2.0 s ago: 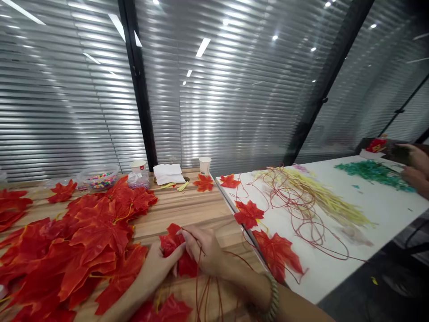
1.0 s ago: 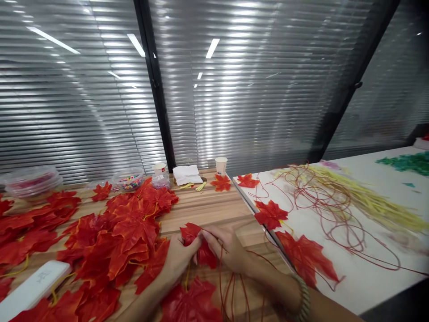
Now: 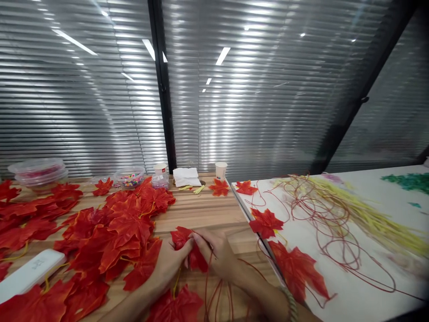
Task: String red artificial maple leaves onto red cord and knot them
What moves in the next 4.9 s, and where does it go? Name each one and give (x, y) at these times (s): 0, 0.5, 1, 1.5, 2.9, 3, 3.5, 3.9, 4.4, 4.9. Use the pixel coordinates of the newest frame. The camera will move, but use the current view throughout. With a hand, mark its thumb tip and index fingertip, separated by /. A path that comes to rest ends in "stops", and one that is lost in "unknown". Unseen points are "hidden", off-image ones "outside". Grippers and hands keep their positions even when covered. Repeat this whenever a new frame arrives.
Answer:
red maple leaf pair on yellow stem: (190, 248) (190, 244) (191, 239) (190, 239) (189, 239) (189, 241) (190, 244) (193, 259) (204, 265) (194, 242)
red cord: (220, 291) (221, 290) (218, 287) (219, 288) (214, 290) (214, 289) (215, 292) (224, 296) outside (239, 300)
left hand: (195, 237)/(186, 261) (195, 236)/(188, 250) (195, 240)/(193, 247) (195, 236)/(196, 245) (197, 238)/(195, 247) (195, 237)/(194, 243) (195, 239)/(194, 249) (197, 245)/(196, 255) (210, 273)/(213, 262) (197, 252)/(197, 241)
right hand: (196, 239)/(187, 243) (197, 236)/(189, 238) (193, 240)/(188, 239) (194, 240)/(188, 233) (193, 241)/(188, 240) (193, 241)/(190, 239) (194, 242)/(189, 241) (193, 241)/(188, 240) (201, 232)/(196, 238) (210, 220)/(201, 227)

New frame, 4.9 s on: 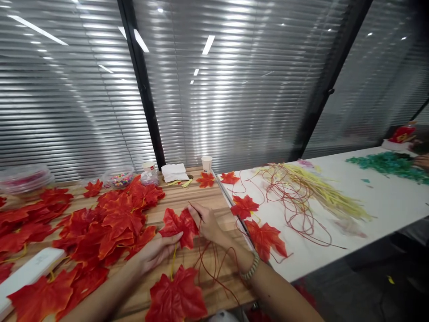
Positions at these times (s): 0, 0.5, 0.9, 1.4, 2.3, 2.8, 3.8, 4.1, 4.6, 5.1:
red maple leaf pair on yellow stem: (180, 227) (169, 224) (178, 225) (177, 221) (189, 208) (169, 217) (169, 225) (169, 226) (167, 227) (174, 232)
red cord: (214, 264) (210, 266) (208, 258) (206, 263) (204, 264) (211, 260) (202, 279) (202, 276) (201, 275) (205, 270)
left hand: (183, 234)/(183, 226) (172, 227)/(173, 216) (185, 230)/(186, 221) (183, 225)/(184, 223) (159, 243)/(168, 235) (155, 206)/(151, 218) (158, 210)/(170, 204) (170, 232)/(168, 197) (166, 210)/(174, 204) (169, 212)/(181, 212)
right hand: (191, 208)/(185, 215) (187, 213)/(181, 216) (187, 209)/(185, 218) (189, 209)/(186, 215) (204, 200)/(201, 207) (215, 194)/(214, 201) (178, 230)/(176, 230) (176, 229)/(174, 228) (173, 235)/(179, 231) (186, 214)/(187, 205)

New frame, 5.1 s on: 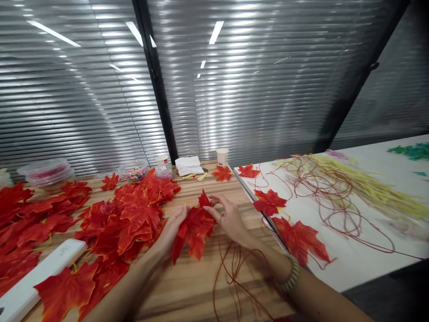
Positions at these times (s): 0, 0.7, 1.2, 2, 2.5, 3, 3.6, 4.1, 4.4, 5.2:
red maple leaf pair on yellow stem: (195, 227) (193, 228) (193, 227) (198, 239) (197, 231) (193, 226) (191, 224) (197, 217) (175, 222) (196, 216)
red cord: (233, 273) (232, 275) (233, 268) (232, 274) (232, 267) (235, 263) (229, 258) (229, 253) (229, 249) (231, 252)
left hand: (189, 205)/(200, 205) (189, 203)/(195, 208) (187, 203)/(195, 209) (199, 214)/(204, 218) (189, 207)/(194, 212) (189, 216)/(192, 206) (190, 217)/(193, 196) (190, 214)/(192, 202) unknown
right hand: (207, 208)/(207, 198) (205, 211)/(207, 210) (210, 203)/(205, 197) (208, 207)/(212, 220) (214, 202)/(217, 215) (222, 196)/(222, 208) (210, 203)/(208, 200) (217, 194)/(213, 194) (222, 191)/(219, 193) (208, 201)/(204, 206)

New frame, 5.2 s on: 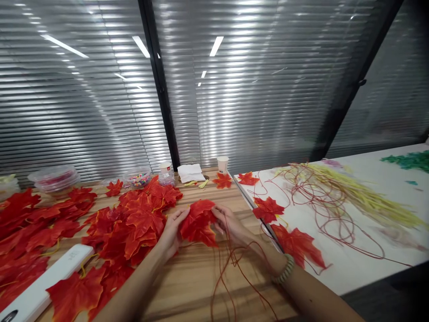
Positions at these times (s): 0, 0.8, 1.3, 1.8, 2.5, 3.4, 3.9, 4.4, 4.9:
red maple leaf pair on yellow stem: (199, 223) (176, 208) (182, 210) (200, 228) (188, 211) (176, 203) (184, 208) (200, 225) (200, 229)
red cord: (233, 258) (221, 265) (222, 273) (225, 260) (226, 283) (256, 271) (215, 240) (221, 275) (226, 274)
left hand: (191, 211)/(191, 210) (172, 205)/(165, 196) (175, 208)/(173, 199) (192, 217)/(202, 221) (180, 208)/(183, 205) (178, 196)/(175, 189) (177, 198)/(179, 203) (197, 216)/(183, 196) (199, 212)/(195, 202)
right hand: (211, 209)/(207, 213) (212, 213)/(215, 219) (202, 226)/(203, 229) (192, 180)/(193, 182) (237, 188)/(235, 187) (248, 185)/(235, 194) (217, 180)/(220, 174) (208, 202)/(209, 198) (205, 202)/(202, 204)

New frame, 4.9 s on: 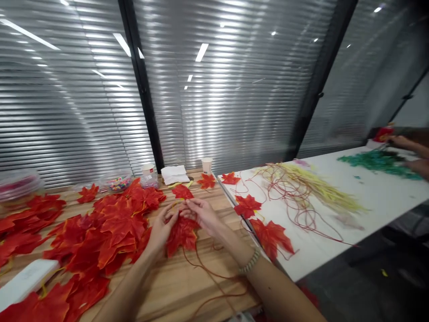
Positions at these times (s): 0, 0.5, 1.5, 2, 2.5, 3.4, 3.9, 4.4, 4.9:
red maple leaf pair on yellow stem: (182, 229) (189, 235) (174, 237) stops
red cord: (208, 270) (213, 269) (200, 275) (200, 275) (199, 272) stops
right hand: (187, 202)/(184, 204) (185, 207)/(182, 202) (185, 209)/(181, 203) (186, 207)/(181, 203) (186, 207)/(183, 197) (186, 207)/(184, 203) (184, 210)/(181, 203) stops

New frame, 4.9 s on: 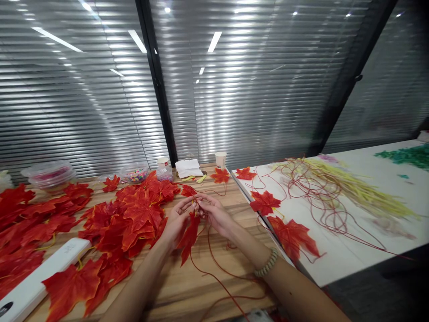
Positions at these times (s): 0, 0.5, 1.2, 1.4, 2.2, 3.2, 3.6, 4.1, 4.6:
left hand: (198, 207)/(196, 197) (197, 207)/(197, 197) (196, 208)/(199, 198) (197, 209)/(200, 199) (198, 209)/(200, 200) (199, 209)/(202, 208) stops

